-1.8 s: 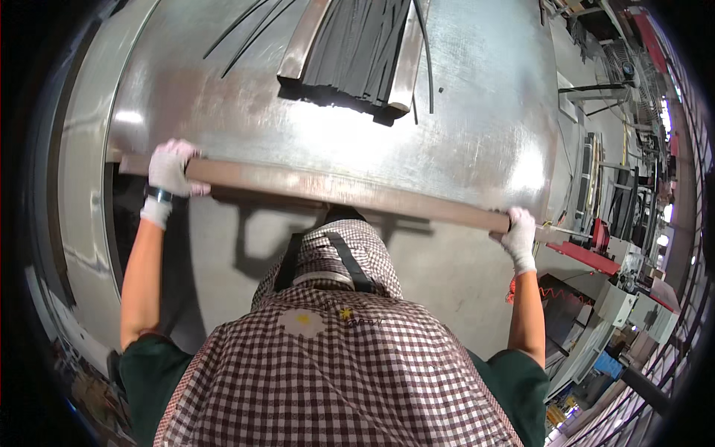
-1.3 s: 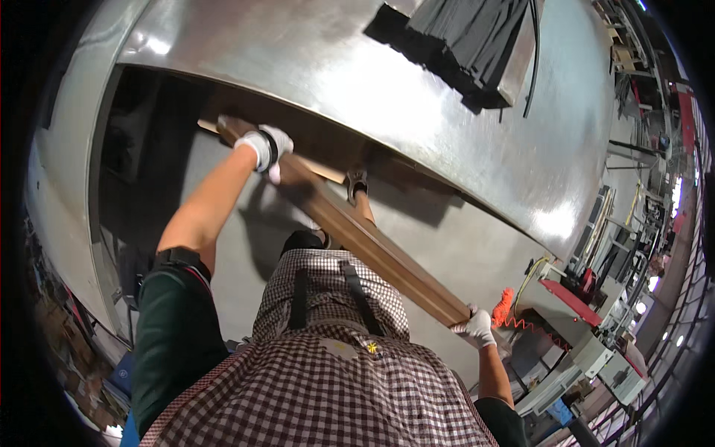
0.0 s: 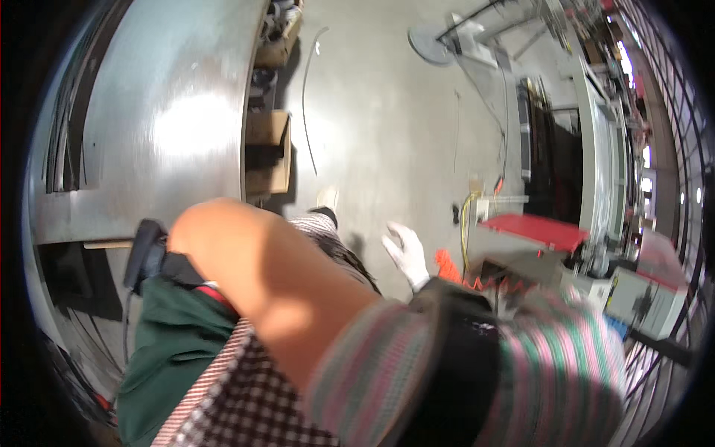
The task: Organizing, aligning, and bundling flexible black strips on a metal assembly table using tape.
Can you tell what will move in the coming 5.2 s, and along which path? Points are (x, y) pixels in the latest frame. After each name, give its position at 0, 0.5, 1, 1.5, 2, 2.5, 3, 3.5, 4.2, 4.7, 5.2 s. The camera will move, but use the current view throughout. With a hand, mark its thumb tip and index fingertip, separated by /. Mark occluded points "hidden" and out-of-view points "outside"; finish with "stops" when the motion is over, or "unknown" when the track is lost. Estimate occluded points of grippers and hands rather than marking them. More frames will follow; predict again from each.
bundle of flexible black strips: (64, 112) (64, 112) (64, 112) (64, 112) (64, 112) (64, 112) (64, 112) (143, 43) (149, 33) (137, 46) (132, 65)
roll of black tape: (458, 358) outside outside outside outside outside outside outside hidden hidden outside
left hand: (521, 393)/(532, 375) outside outside outside outside outside unknown
right hand: (383, 241)/(390, 227) (428, 204)/(428, 211) outside outside unknown

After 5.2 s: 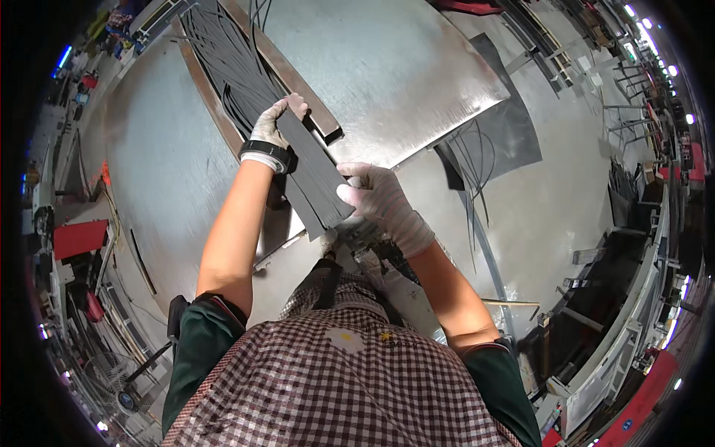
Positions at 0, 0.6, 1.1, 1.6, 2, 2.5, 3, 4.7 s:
long brown metal tube: (279, 65) (279, 65) (298, 34) (281, 53) (320, 112) stops
bundle of flexible black strips: (268, 112) (258, 110) (260, 108) (258, 105) (257, 105) (279, 136) (310, 179) (264, 113)
roll of black tape: (267, 155) (261, 151) (264, 155) (266, 158) (266, 156) (265, 153) (265, 147) (171, 167)
left hand: (282, 103)/(288, 97) (271, 98)/(279, 94) (272, 102)/(277, 98) (273, 104)/(277, 100) (276, 106)/(281, 99) (277, 104)/(281, 99) (278, 99)/(281, 93) (201, 123)/(204, 109)
right hand: (338, 190)/(337, 171) (344, 154)/(346, 130) (379, 87)/(372, 73) (346, 125)/(342, 110) (318, 190)/(327, 181) (383, 276)/(382, 261) (472, 369)/(477, 367) (360, 209)/(366, 195)

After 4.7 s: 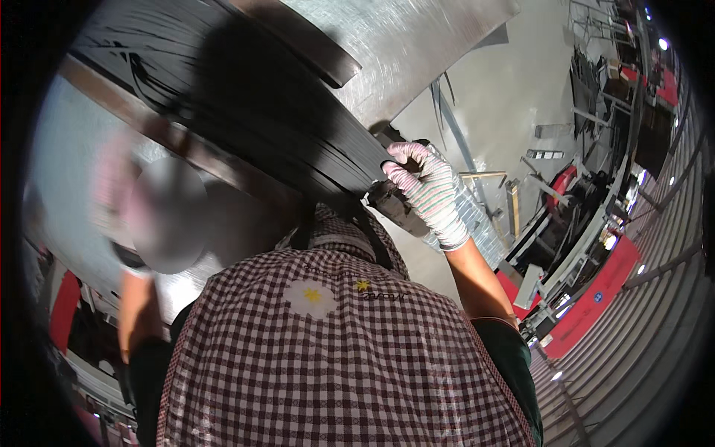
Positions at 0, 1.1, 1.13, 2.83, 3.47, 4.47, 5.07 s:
bundle of flexible black strips: (240, 95) (272, 131) (274, 131) (287, 132) (295, 132) (288, 142) (274, 127)
roll of black tape: (134, 257) (299, 217) (300, 217) (321, 223) (315, 212) (305, 219) (288, 238)
left hand: (127, 156)/(120, 131) (305, 163)/(287, 153) (306, 162)/(288, 153) (323, 172)/(283, 168) (319, 164)/(289, 158) (313, 169)/(291, 157) (299, 174)/(292, 173)
right hand: (392, 169)/(394, 149) (347, 158)/(343, 136) (347, 158)/(342, 136) (353, 147)/(352, 127) (353, 149)/(351, 129) (345, 156)/(354, 145) (346, 166)/(361, 146)

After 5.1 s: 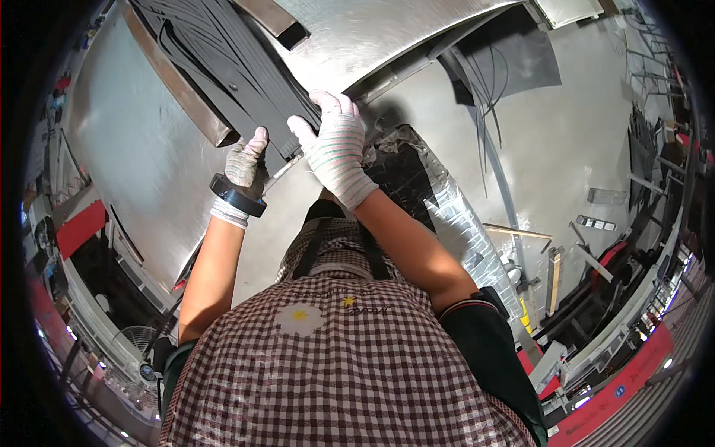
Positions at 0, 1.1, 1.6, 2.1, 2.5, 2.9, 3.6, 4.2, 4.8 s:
bundle of flexible black strips: (235, 73) (275, 94) (293, 117) (306, 119) (308, 119) (304, 118) (229, 124) stops
roll of black tape: (238, 196) (289, 210) (319, 229) (317, 209) (317, 199) (312, 195) (266, 235) (295, 187) (323, 180)
left hand: (263, 132)/(263, 135) (304, 141)/(298, 130) (333, 158)/(306, 148) (313, 139)/(293, 132) (310, 130)/(297, 124) (299, 126)/(293, 120) (249, 151)/(247, 145) (288, 193)/(270, 146) (335, 217)/(312, 146)
right hand: (294, 120)/(314, 101) (337, 128)/(336, 96) (340, 153)/(353, 130) (351, 153)/(346, 122) (343, 159)/(335, 104) (338, 164)/(332, 105) (293, 265)/(278, 226) (349, 196)/(353, 160) (355, 228)/(347, 201)

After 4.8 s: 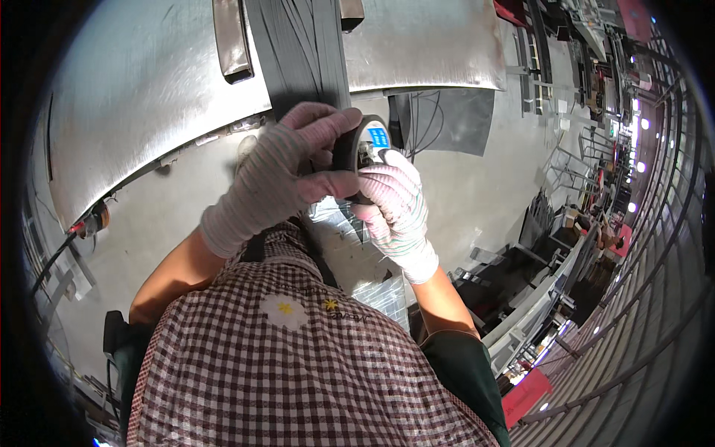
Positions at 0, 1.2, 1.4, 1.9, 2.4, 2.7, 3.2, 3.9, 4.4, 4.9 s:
bundle of flexible black strips: (302, 61) (318, 95) (315, 92) (313, 82) (313, 76) (312, 53) (320, 61) (313, 56) (314, 57) (313, 75)
roll of black tape: (364, 156) (369, 129) (364, 108) (381, 121) (286, 150) (334, 144) (381, 135) (418, 29) stops
left hand: (353, 191)/(354, 125) (271, 137)/(275, 135) (287, 141)/(294, 130) (336, 143)/(347, 129) (282, 141)/(290, 128) (327, 130)/(333, 108) (338, 141)/(351, 108) (186, 63)/(180, 30) (320, 121)/(286, 97) (317, 105)/(285, 92)
right hand: (350, 208)/(356, 183) (350, 126)/(364, 117) (311, 162)/(346, 115) (293, 178)/(337, 125) (301, 168)/(342, 115) (327, 170)/(330, 122) (367, 124)/(368, 124) (368, 96)/(365, 98) (349, 117)/(362, 88) (338, 108)/(340, 73)

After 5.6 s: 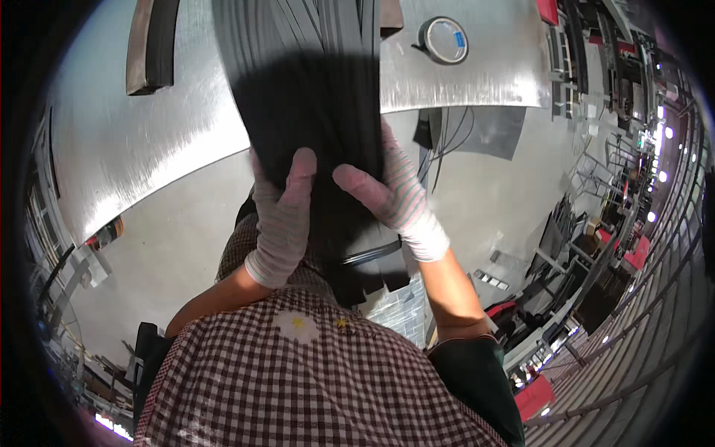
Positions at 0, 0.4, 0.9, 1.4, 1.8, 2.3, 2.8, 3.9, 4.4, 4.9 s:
long brown metal tube: (391, 16) (391, 16) outside hidden hidden hidden hidden hidden hidden hidden
bundle of flexible black strips: (313, 123) (299, 77) (289, 29) (265, 25) (316, 17) outside outside (427, 55) (488, 88) (497, 84)
left hand: (300, 151)/(281, 125) (325, 168)/(295, 139) (318, 153)/(278, 122) (224, 21)/(194, 19) outside outside unknown
right hand: (334, 174)/(360, 106) (335, 183)/(360, 120) outside outside outside outside outside (452, 123)/(461, 92) (512, 107)/(504, 88) (523, 104)/(520, 82)

